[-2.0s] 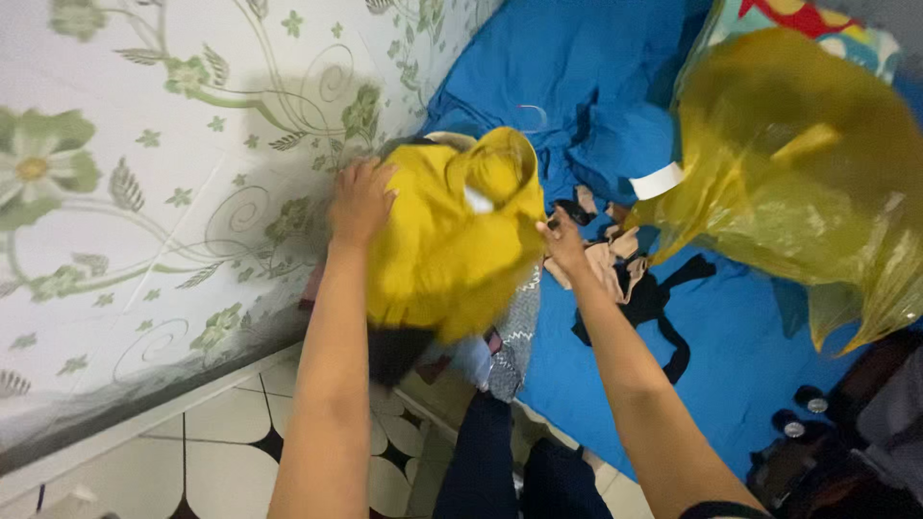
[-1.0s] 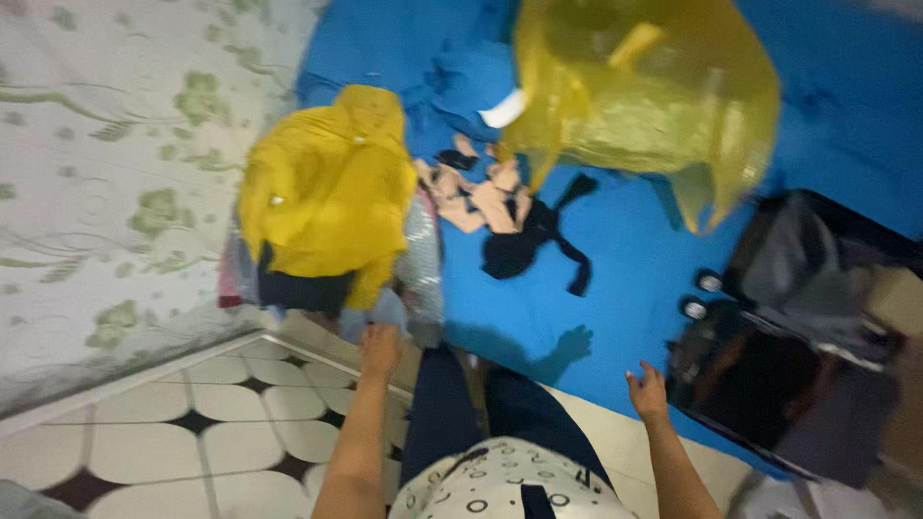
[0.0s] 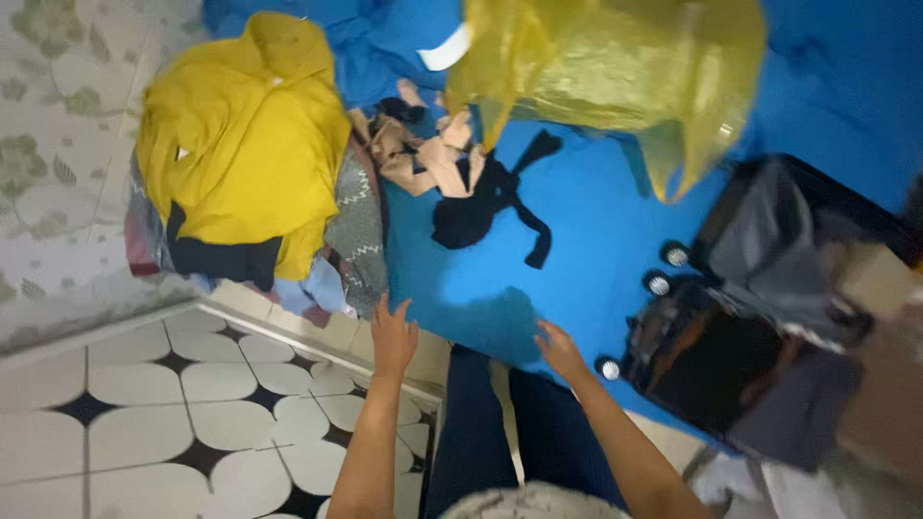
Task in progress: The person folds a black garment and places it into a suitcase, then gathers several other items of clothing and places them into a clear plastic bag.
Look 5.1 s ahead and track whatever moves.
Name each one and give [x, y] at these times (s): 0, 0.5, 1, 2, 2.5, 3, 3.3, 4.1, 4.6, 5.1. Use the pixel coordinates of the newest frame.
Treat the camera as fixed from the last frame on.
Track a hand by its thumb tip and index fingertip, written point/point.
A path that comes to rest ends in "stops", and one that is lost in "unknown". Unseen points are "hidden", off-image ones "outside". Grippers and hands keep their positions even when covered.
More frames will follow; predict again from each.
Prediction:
black long-sleeved top: [482, 206] [464, 202] [471, 294] [760, 288] outside [727, 495] [784, 432] [657, 436] [611, 397] [557, 292]
left hand: [413, 320]/[407, 297] [419, 333]/[415, 313] [459, 329]/[450, 299] [740, 327]/[706, 289] outside/[575, 475] [780, 300]/[679, 304] [738, 237]/[671, 241] [536, 321]/[540, 316] [458, 314]/[452, 311] [397, 341]/[400, 340]
right hand: [528, 331]/[531, 311] [453, 252]/[458, 251] [469, 356]/[474, 352] outside outside outside outside outside [779, 420]/[759, 404] [715, 336]/[715, 325]

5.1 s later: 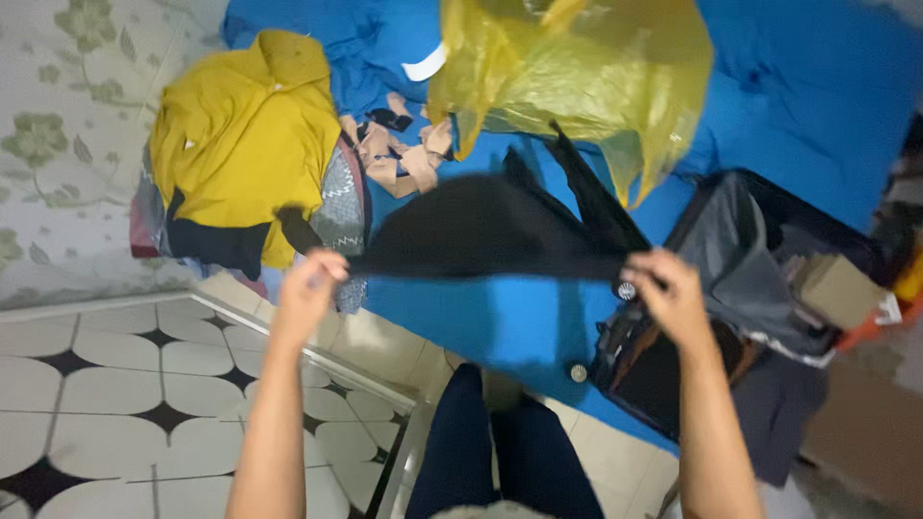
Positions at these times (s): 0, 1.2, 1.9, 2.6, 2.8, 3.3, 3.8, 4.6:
black long-sleeved top: [483, 231] [494, 253] [510, 274] [587, 322] [584, 242] [487, 230] [496, 262] [488, 308]
left hand: [338, 272]/[341, 272] [494, 130]/[490, 112] [493, 293]/[516, 298] [376, 281]/[379, 276] [349, 214]/[350, 206] [392, 297]/[367, 284] [412, 321]/[412, 312] [387, 357]/[401, 350]
right hand: [629, 274]/[629, 264] [572, 352]/[572, 347] [572, 333]/[574, 317] [719, 322]/[704, 315] [783, 261]/[773, 246] [626, 309]/[623, 309] [592, 323]/[601, 340] [597, 411]/[617, 401]

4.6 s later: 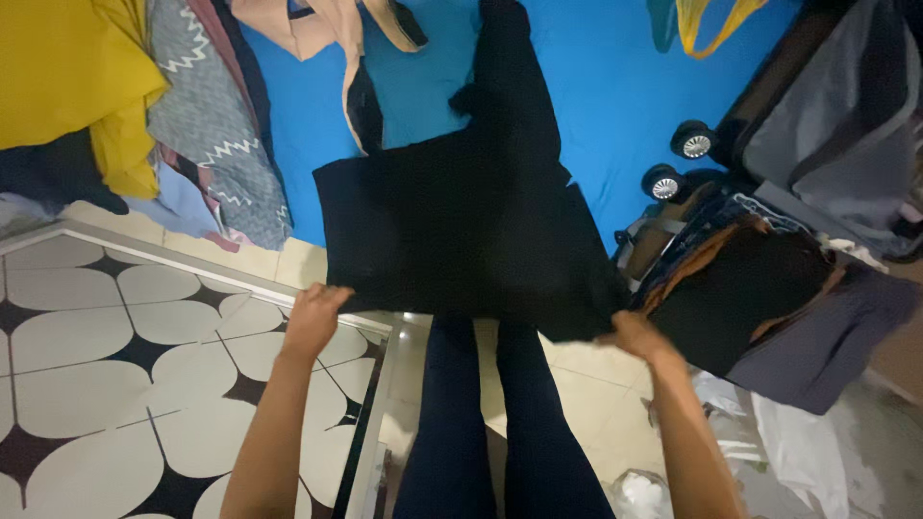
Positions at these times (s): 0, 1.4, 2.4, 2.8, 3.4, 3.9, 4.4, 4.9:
black long-sleeved top: [461, 231] [446, 184] [453, 168] [464, 192] [458, 183] [463, 193] [472, 189] [465, 185]
left hand: [331, 305]/[350, 292] [337, 294]/[340, 287] [322, 238]/[308, 237] [337, 255]/[328, 255] [345, 263]/[339, 263] [338, 273]/[329, 271] [345, 285]/[339, 280] [400, 268]/[404, 262]
right hand: [594, 348]/[617, 333] [608, 317]/[612, 298] [605, 204]/[604, 202] [605, 248]/[610, 239] [583, 166]/[595, 160] [611, 243]/[619, 236] [618, 256]/[627, 246] [616, 88]/[607, 59]

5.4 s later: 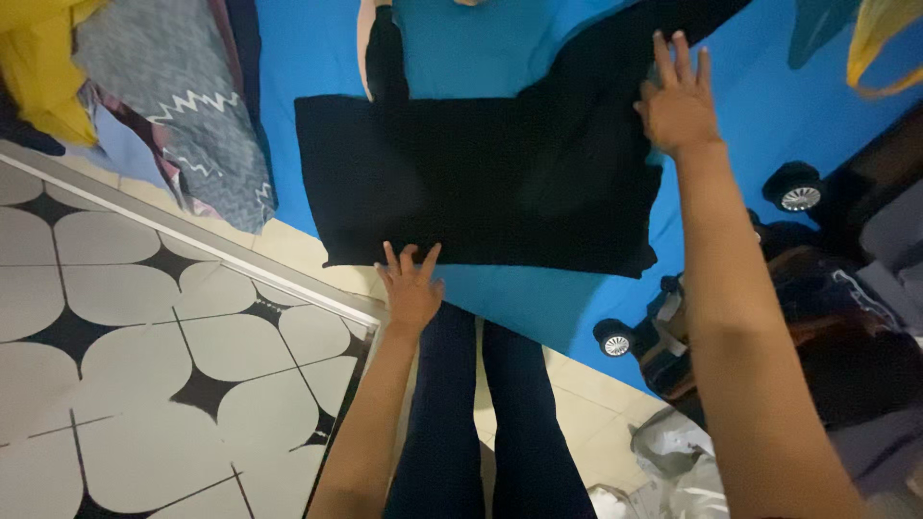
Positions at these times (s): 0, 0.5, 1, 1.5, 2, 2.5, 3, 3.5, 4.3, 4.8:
black long-sleeved top: [483, 176] [471, 192] [471, 184] [476, 181] [476, 179] [481, 174] [472, 172] [474, 167] [481, 176] [478, 176]
left hand: [441, 284]/[438, 246] [487, 297]/[491, 281] [415, 283]/[426, 264] [324, 241]/[309, 236] [319, 237]/[311, 234] [331, 233]/[326, 230] [309, 212]/[302, 207] [340, 270]/[321, 243] [369, 252]/[385, 226] [385, 268]/[376, 229]
right hand: [639, 104]/[650, 92] [620, 225]/[596, 239] [607, 225]/[570, 234] [595, 229]/[582, 232] [608, 242]/[587, 242] [619, 239]/[595, 234] [609, 241]/[596, 234] [617, 265]/[636, 254] [564, 240]/[586, 221] [613, 237]/[636, 235]

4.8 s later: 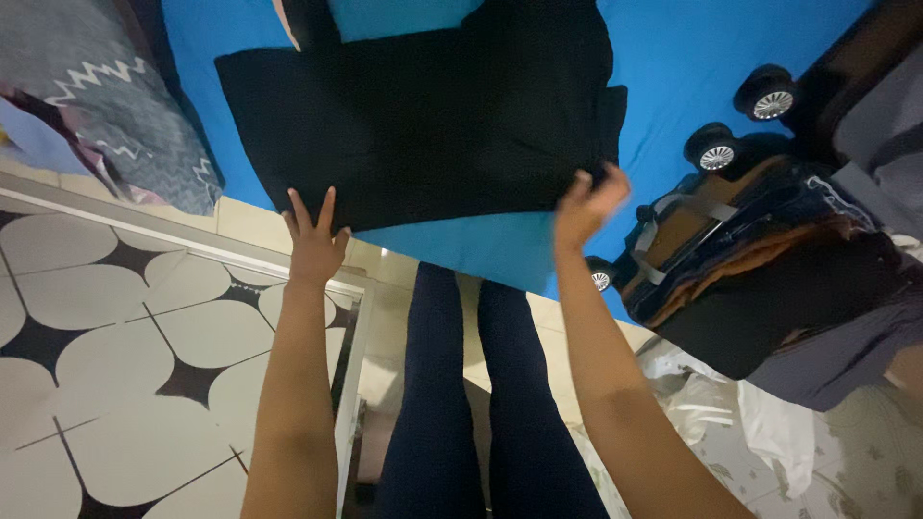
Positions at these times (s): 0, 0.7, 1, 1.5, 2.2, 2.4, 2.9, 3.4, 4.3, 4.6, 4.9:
black long-sleeved top: [433, 124] [438, 125] [450, 120] [450, 133] [440, 157] [434, 165] [442, 161] [447, 163] [439, 152] [444, 153] [432, 156]
left hand: [350, 234]/[333, 193] [344, 230]/[325, 194] [286, 118]/[256, 65] [276, 118]/[265, 93] [257, 177]/[264, 162] [260, 197]/[267, 177] [258, 131]/[248, 123] [323, 178]/[287, 151] [437, 193]/[426, 146] [430, 185]/[414, 138] [372, 164]/[354, 144]
right hand: [582, 174]/[605, 171] [649, 102]/[659, 96] outside [714, 8]/outside [599, 99]/[604, 106] [593, 138]/[608, 145] [641, 84]/[640, 93] [628, 103]/[630, 123] [403, 98]/[408, 94] [414, 93]/[416, 92] [425, 118]/[417, 108]

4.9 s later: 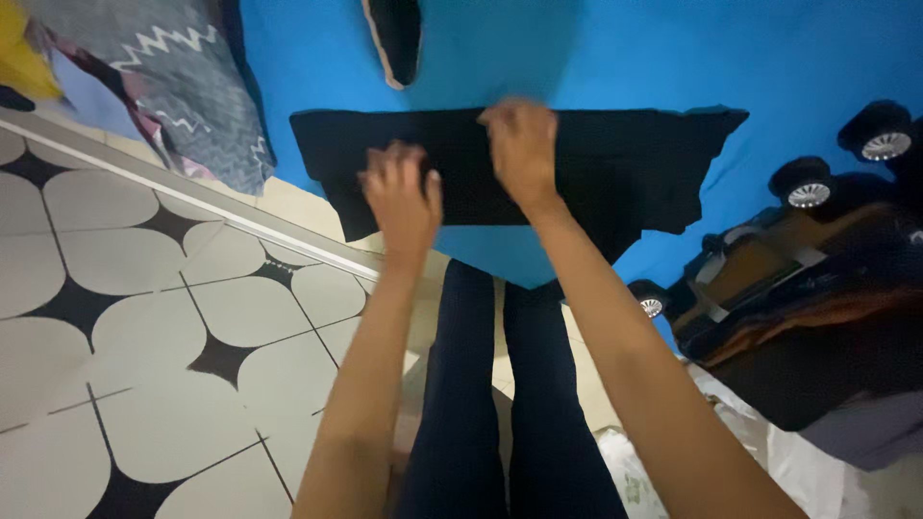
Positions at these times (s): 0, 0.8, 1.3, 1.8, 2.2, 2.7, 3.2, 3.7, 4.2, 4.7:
black long-sleeved top: [498, 170] [485, 165] [498, 159] [553, 182] [609, 245] [636, 263] [665, 299] [648, 253] [550, 221] [545, 196]
left hand: [435, 173]/[419, 149] [519, 294]/[516, 274] [515, 287]/[505, 265] [532, 246]/[524, 235] [547, 283]/[529, 256] [571, 320]/[596, 321] [639, 343]/[637, 338] [589, 305]/[595, 286] [561, 248]/[556, 245] [500, 362]/[497, 362]
right hand: [494, 129]/[488, 117] [547, 273]/[555, 274] [519, 308]/[509, 287] [533, 302]/[543, 280] [594, 355]/[609, 341] [576, 341]/[596, 331] [709, 329]/[722, 321] [705, 173]/[717, 150] [810, 42]/[804, 33] [613, 217]/[604, 199]

